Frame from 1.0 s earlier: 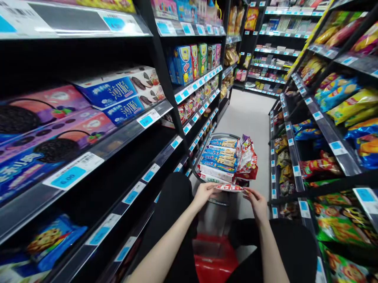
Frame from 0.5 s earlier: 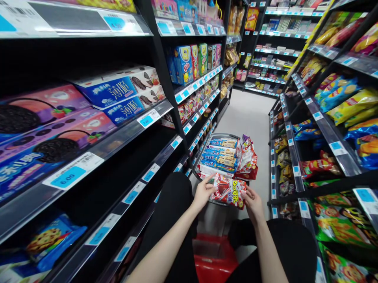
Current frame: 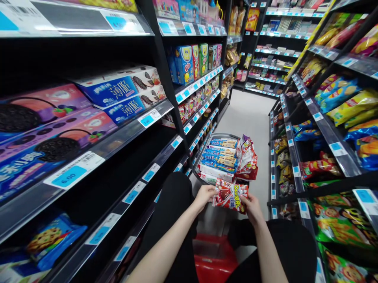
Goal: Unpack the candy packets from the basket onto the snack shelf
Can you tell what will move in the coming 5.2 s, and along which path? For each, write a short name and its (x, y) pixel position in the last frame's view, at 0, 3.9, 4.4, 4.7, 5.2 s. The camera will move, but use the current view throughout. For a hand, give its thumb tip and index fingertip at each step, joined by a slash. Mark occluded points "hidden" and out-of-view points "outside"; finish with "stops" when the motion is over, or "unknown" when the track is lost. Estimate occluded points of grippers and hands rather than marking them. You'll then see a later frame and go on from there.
red and white QQ cola candy packet: hidden (213, 174) (222, 190) (222, 195) (223, 190)
left hand: (221, 192)/(219, 192) (193, 179)/(202, 176) (215, 196)/(213, 180) (216, 198)/(216, 185) (218, 190)/(218, 186)
right hand: (240, 195)/(239, 192) (233, 179)/(232, 174) (230, 195)/(229, 185) (230, 199)/(228, 190) (232, 193)/(231, 187)

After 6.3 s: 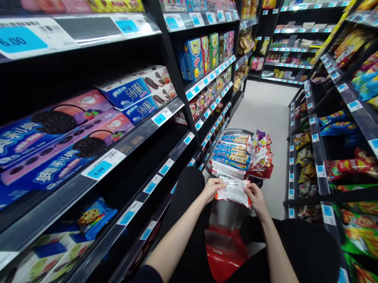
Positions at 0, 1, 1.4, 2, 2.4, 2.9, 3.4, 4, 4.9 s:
red and white QQ cola candy packet: (233, 191) (236, 194) (237, 193) (237, 191) (238, 189) (236, 184) (237, 186) (235, 189) (234, 181)
left hand: (228, 185)/(225, 187) (228, 189)/(221, 184) (231, 186)/(231, 186) (227, 184)/(227, 188) (229, 183)/(228, 186) (225, 180)/(228, 183) (228, 183)/(226, 181) (224, 179)/(222, 184) (225, 185)/(227, 179)
right hand: (245, 187)/(246, 190) (249, 191)/(251, 190) (245, 190)/(248, 188) (249, 188)/(252, 186) (251, 186)/(255, 178) (252, 188)/(250, 185) (250, 185)/(250, 180) (249, 186)/(247, 187) (254, 187)/(251, 183)

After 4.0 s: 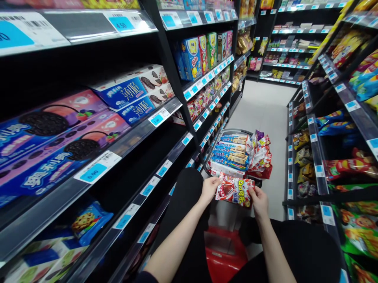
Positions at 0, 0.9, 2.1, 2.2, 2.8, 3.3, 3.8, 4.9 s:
red and white QQ cola candy packet: (234, 190) (234, 183) (238, 186) (239, 184) (235, 187) (235, 185) (238, 185) (237, 193)
left hand: (223, 180)/(221, 186) (224, 186)/(226, 180) (226, 181)/(223, 189) (225, 180)/(226, 186) (226, 184)/(223, 176) (224, 180)/(221, 182) (225, 183)/(226, 183) (229, 187)/(229, 185)
right hand: (249, 187)/(246, 189) (254, 189)/(250, 184) (253, 188)/(252, 193) (254, 188)/(252, 191) (249, 189)/(253, 185) (250, 188)/(253, 186) (251, 190)/(253, 187) (249, 189)/(247, 186)

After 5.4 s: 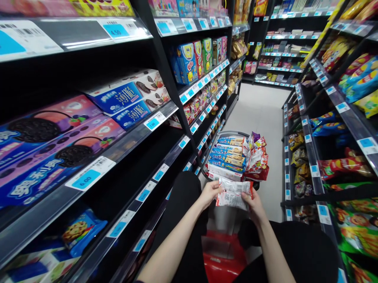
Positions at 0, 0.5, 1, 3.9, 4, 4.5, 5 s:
red and white QQ cola candy packet: (234, 194) (234, 203) (232, 196) hidden hidden hidden hidden
left hand: (226, 189)/(227, 185) (227, 198)/(229, 189) (226, 193)/(224, 184) (192, 104)/(192, 103) unknown
right hand: (243, 192)/(244, 185) (243, 206)/(240, 198) (242, 197)/(239, 192) unknown

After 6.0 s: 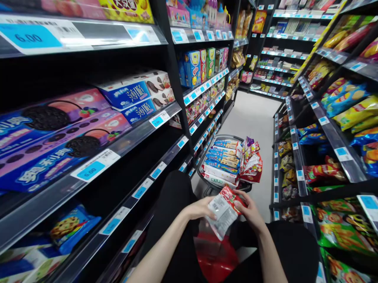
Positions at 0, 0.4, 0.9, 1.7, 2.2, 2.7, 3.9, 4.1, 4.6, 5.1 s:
red and white fruit gummy packet: (224, 211) (224, 196) (227, 199) (227, 201) (229, 201) (230, 196) (231, 198) (231, 197) (231, 199) (229, 193)
left hand: (217, 219)/(224, 202) (217, 197)/(216, 181) (219, 199)/(221, 191) (218, 194)/(215, 197) (217, 198)/(220, 194) (219, 192)/(218, 199) (219, 194)/(219, 189) (219, 195)/(217, 183) (219, 196)/(217, 196) (214, 193)/(217, 194)
right hand: (236, 203)/(235, 190) (235, 202)/(236, 192) (237, 203)/(237, 198) (239, 199)/(240, 204) (244, 202)/(245, 200) (243, 198)/(242, 201) (243, 200)/(244, 194) (243, 199)/(248, 189) (244, 198)/(247, 195) (244, 200)/(244, 197)

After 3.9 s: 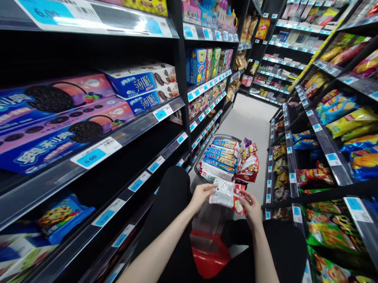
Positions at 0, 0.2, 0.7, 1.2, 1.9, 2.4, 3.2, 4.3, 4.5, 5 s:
red and white fruit gummy packet: (228, 195) (228, 194) (228, 196) (227, 190) (225, 194) (223, 194) (222, 192) (232, 203) stops
left hand: (216, 190)/(217, 186) (217, 191)/(214, 180) (217, 192)/(215, 192) (212, 189)/(215, 191) (216, 190)/(215, 184) (213, 186)/(213, 187) (209, 181)/(212, 182) (225, 208)/(228, 199) (225, 208)/(228, 199) (227, 208)/(228, 204)
right hand: (240, 197)/(241, 191) (240, 196)/(244, 188) (241, 196)/(243, 193) (241, 197)/(240, 194) (239, 197)/(242, 189) (235, 198)/(235, 194) (234, 200)/(232, 198) (248, 196)/(244, 193) (248, 199)/(246, 191) (246, 196)/(245, 195)

